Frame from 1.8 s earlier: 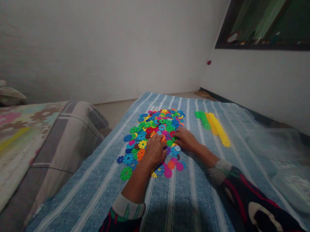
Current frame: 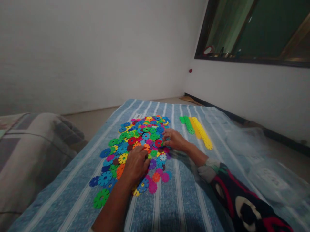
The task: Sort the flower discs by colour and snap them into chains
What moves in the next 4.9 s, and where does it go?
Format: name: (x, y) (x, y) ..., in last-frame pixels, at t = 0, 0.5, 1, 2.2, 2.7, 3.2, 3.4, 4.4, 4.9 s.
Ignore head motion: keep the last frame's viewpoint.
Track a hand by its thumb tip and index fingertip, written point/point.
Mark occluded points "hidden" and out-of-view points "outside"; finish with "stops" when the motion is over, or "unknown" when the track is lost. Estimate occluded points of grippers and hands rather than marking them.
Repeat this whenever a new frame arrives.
green flower disc: (164, 138) (184, 120) (183, 121) (184, 124) stops
green flower disc: (101, 198) (101, 198) (101, 198) (101, 198) (100, 197) (98, 196) (100, 197) (158, 177) (165, 169)
left hand: (149, 159)/(148, 160) (147, 159)/(146, 162) (147, 159)/(146, 162) (154, 165)/(154, 164) (125, 172)/(126, 174) (100, 210)/(101, 200) (100, 209)/(102, 202) (150, 177)/(154, 177) (145, 179)/(140, 166)
right hand: (164, 144)/(165, 144) (185, 121)/(184, 121) (186, 121)/(183, 120) (166, 168)/(164, 172) (168, 166)/(166, 169) (169, 166)/(166, 169) (169, 166)/(166, 170) (160, 177)/(157, 175) (165, 169)/(163, 167)

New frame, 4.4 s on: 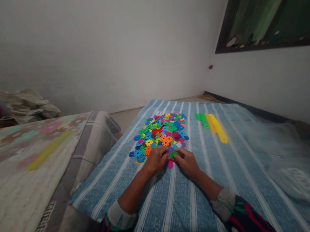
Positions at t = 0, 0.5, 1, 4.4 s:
green flower disc: (173, 155) (179, 151) (179, 150) (206, 124)
left hand: (167, 154)/(170, 155) (163, 156)/(160, 148) (154, 143)/(153, 142) (162, 140)/(161, 143)
right hand: (175, 155)/(172, 154) (179, 150)/(177, 150) (179, 150)/(177, 150) (208, 123)/(206, 124)

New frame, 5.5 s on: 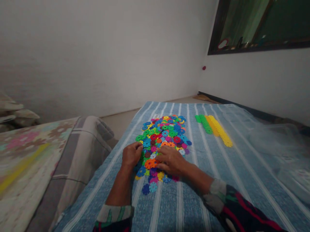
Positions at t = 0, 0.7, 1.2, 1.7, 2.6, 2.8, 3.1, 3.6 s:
green flower disc: hidden hidden hidden hidden (142, 154) (143, 153) (144, 155) (148, 146)
left hand: (141, 147)/(143, 147) (144, 156)/(142, 151) (143, 156)/(143, 151) (143, 157)/(143, 151) (142, 157)/(143, 154) (143, 158)/(143, 155) (143, 157)/(143, 154) (151, 146)/(148, 151)

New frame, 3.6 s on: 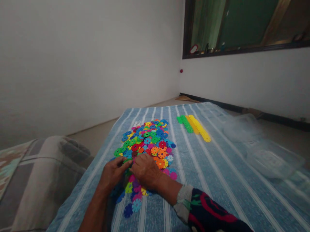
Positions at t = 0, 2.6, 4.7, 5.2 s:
green flower disc: (128, 162) (156, 164) (181, 119) (189, 129)
left hand: (131, 161)/(129, 167) (160, 166)/(159, 167) unknown
right hand: (130, 170)/(133, 169) (158, 168)/(160, 169) (183, 119)/(182, 119) (190, 129)/(191, 129)

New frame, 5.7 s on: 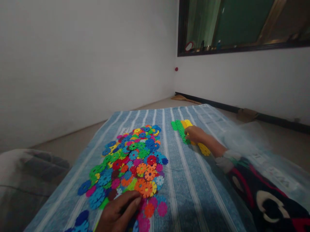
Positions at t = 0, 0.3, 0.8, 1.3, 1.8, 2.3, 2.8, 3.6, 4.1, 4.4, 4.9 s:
left hand: (140, 200)/(143, 199) (140, 198)/(143, 202) (138, 185)/(142, 186) (143, 180)/(136, 169) (134, 176)/(136, 173) (150, 183)/(149, 181) (157, 156)/(152, 148) (141, 170)/(138, 167) (151, 147)/(151, 145) (152, 146)/(151, 144) (145, 145)/(145, 141)
right hand: (187, 138)/(185, 137) (176, 169)/(176, 169) (177, 175)/(175, 175) (179, 174)/(176, 174) (179, 173)/(176, 174) (179, 173)/(177, 173) (179, 173)/(176, 173) (179, 173)/(177, 175) stops

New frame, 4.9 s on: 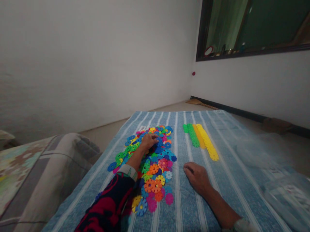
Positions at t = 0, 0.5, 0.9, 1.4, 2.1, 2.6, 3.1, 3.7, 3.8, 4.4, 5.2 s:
blue flower disc: hidden hidden hidden hidden (160, 144) (158, 147) (170, 135) (180, 125) stops
left hand: (158, 141)/(158, 138) (157, 144)/(159, 143) (160, 145)/(159, 145) (161, 150)/(161, 147) (160, 147)/(159, 146) (155, 151)/(157, 150) unknown
right hand: (187, 168)/(183, 171) (187, 168)/(183, 171) (187, 168)/(183, 171) (187, 168)/(183, 170) (187, 168)/(183, 170) (187, 168)/(183, 170) (186, 165)/(183, 168) stops

